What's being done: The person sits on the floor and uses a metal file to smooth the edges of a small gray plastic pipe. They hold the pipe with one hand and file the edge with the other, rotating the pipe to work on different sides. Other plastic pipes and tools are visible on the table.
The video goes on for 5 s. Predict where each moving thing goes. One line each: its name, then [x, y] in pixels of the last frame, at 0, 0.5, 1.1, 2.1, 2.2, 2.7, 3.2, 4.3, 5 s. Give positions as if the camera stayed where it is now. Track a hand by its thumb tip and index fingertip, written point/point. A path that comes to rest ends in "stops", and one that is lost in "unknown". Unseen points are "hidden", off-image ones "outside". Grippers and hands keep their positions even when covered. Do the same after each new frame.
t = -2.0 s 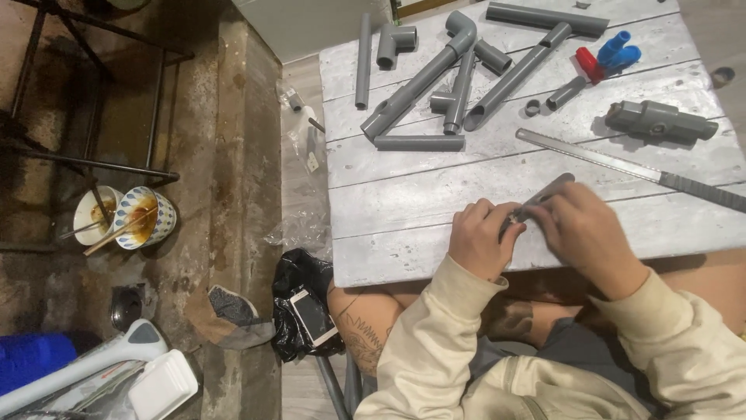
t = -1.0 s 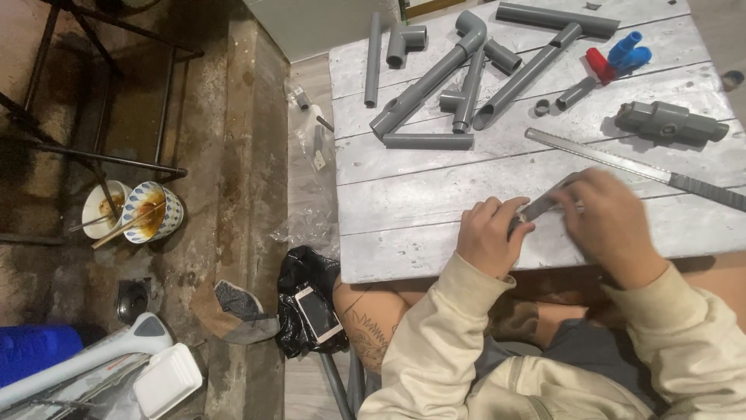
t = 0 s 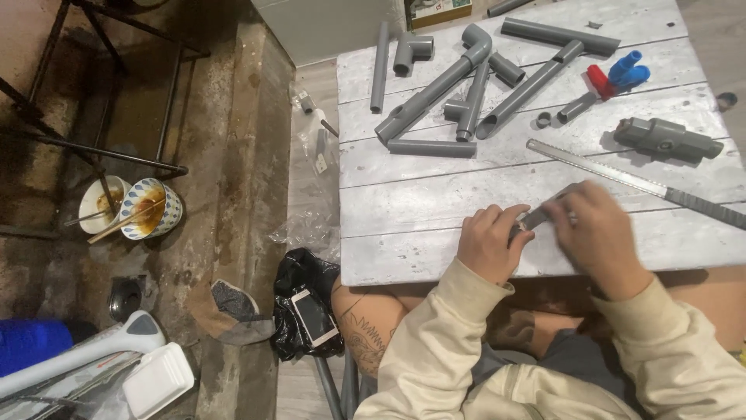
short wide gray pipe coupling: [570, 216] [559, 228] [574, 218] hidden hidden [567, 217] [585, 208] hidden hidden
right hand: [550, 205]/[560, 209] [533, 216]/[549, 225] [551, 205]/[563, 210] [537, 210]/[549, 219] [529, 220]/[544, 226] [547, 204]/[560, 209] [564, 194]/[575, 200] [534, 223]/[548, 231] [538, 213]/[554, 222]

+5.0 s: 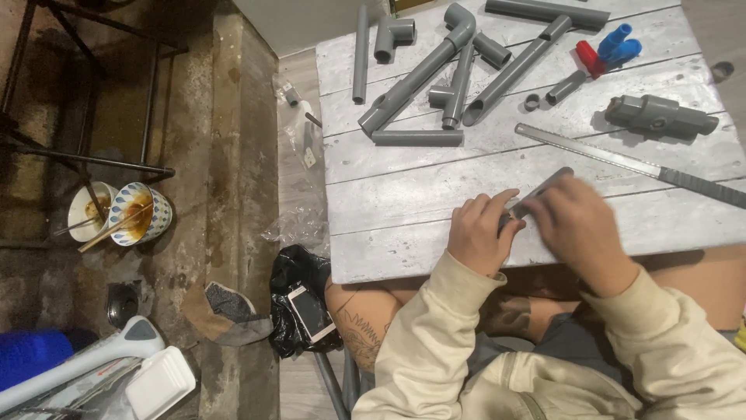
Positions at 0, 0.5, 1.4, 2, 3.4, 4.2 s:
flat gray file with rounded ends: [523, 204] [523, 203] [524, 204] [523, 207] [533, 216] [538, 207]
short narrow gray pipe: [565, 87] [565, 87] [565, 87] [565, 87] [612, 190] [558, 213]
left hand: [518, 225]/[516, 191] [514, 225]/[516, 191] [511, 226]/[515, 191] [518, 225]/[515, 193] [519, 217]/[529, 200] [527, 230]/[530, 211]
right hand: [527, 200]/[544, 208] [521, 209]/[536, 216] [522, 216]/[535, 222] [556, 173]/[567, 178] [598, 180]/[610, 186] [544, 207]/[560, 212]

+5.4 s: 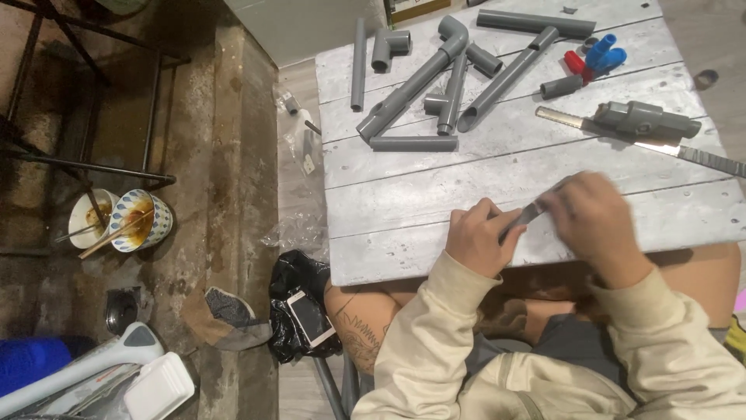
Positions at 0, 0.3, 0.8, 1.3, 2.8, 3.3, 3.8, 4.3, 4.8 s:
short narrow gray pipe: [561, 204] [556, 204] [555, 207] [589, 190] [572, 196] [564, 198] [563, 199] [569, 216] [559, 222]
right hand: [544, 194]/[563, 202] [545, 196]/[553, 198] [537, 200]/[548, 198] [572, 186]/[587, 193] [557, 187]/[565, 188] [548, 195]/[553, 188] [546, 197]/[552, 185] [547, 217]/[558, 174] [538, 230]/[544, 182]

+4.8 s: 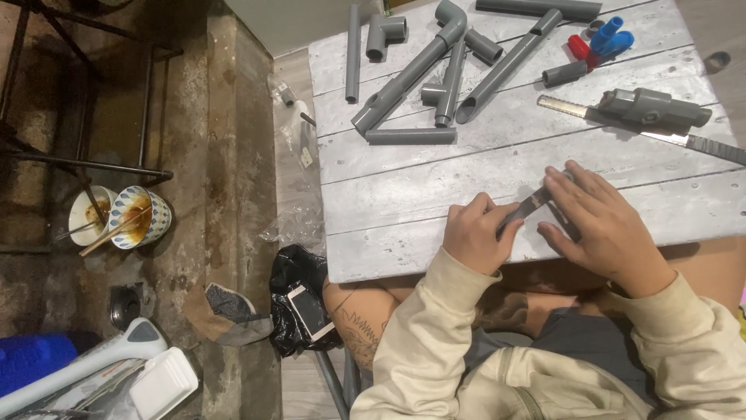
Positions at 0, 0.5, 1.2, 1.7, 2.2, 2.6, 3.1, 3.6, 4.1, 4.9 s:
flat gray file with rounded ends: [533, 202] [534, 202] [533, 202] [533, 201] [533, 201] [533, 202] [532, 202] [514, 208] stops
short narrow gray pipe: [562, 217] [583, 211] [576, 216] [563, 216] [566, 214] [559, 217] [556, 208] [590, 195] [571, 200] [581, 189]
left hand: [518, 223]/[517, 207] [520, 223]/[520, 206] [519, 223]/[519, 206] [519, 222]/[519, 205] [519, 221]/[519, 204] [519, 222]/[519, 205] [518, 222]/[520, 205] [485, 217]/[503, 179] [507, 228]/[517, 194] [505, 224]/[515, 194]
right hand: [541, 225]/[547, 176] [563, 211]/[574, 167] [556, 213]/[562, 173] [544, 220]/[548, 177] [544, 217]/[550, 170] [540, 224]/[543, 179] [553, 212]/[545, 181] [577, 201]/[588, 177] [560, 210]/[565, 186] [569, 193]/[562, 164]

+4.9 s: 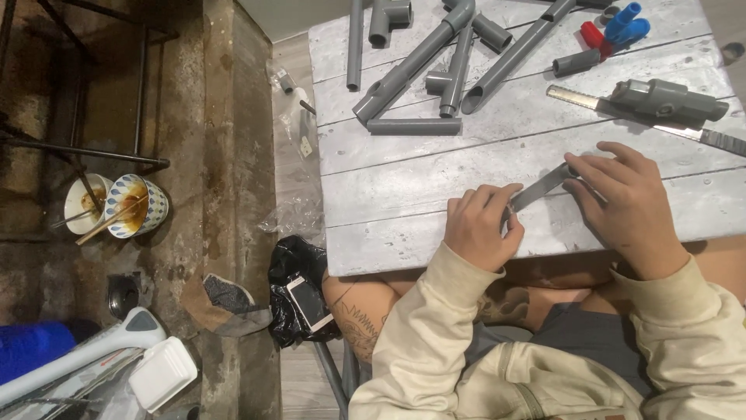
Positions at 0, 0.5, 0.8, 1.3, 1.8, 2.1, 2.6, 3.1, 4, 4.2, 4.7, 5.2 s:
short narrow gray pipe: [586, 183] [587, 179] [571, 185] [555, 187] [532, 200] [569, 177] [536, 197] [554, 186] [546, 188] [533, 198] [525, 207] [533, 198]
right hand: [574, 187]/[568, 157] [571, 183]/[580, 176] [556, 191]/[563, 188] [542, 194]/[547, 182] [527, 208]/[526, 195] [564, 184]/[565, 171] [528, 209]/[530, 194] [544, 192]/[545, 182] [534, 195]/[538, 188] [525, 208]/[525, 190] [520, 218]/[516, 195] [529, 207]/[527, 186]

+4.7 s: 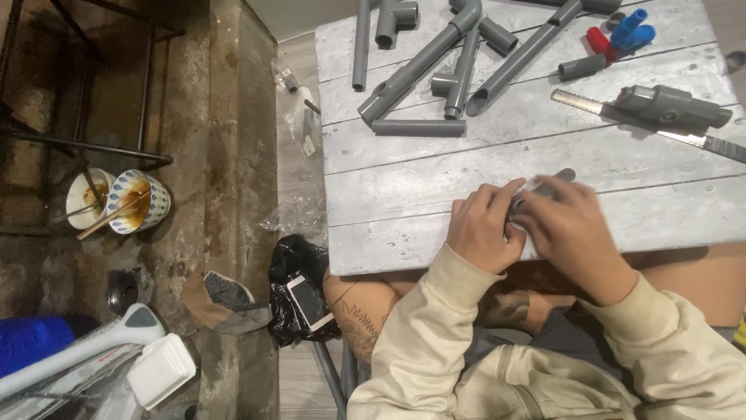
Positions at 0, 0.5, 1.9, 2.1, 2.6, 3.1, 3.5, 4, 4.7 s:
short narrow gray pipe: [528, 210] [536, 200] [531, 207] [539, 197] [556, 191] [561, 185] [559, 182] [568, 177] [565, 173]
left hand: [505, 229]/[521, 182] [504, 230]/[522, 180] [502, 231]/[519, 181] [501, 230]/[518, 182] [500, 230]/[520, 182] [497, 228]/[517, 181] [503, 222]/[518, 201] [511, 214]/[518, 205] [510, 213]/[518, 203]
right hand: [523, 221]/[519, 198] [532, 209]/[531, 188] [527, 218]/[526, 196] [535, 204]/[533, 187] [546, 197]/[547, 181] [556, 192]/[557, 177] [550, 193]/[549, 176] [563, 187]/[568, 171] [559, 181]/[560, 166]

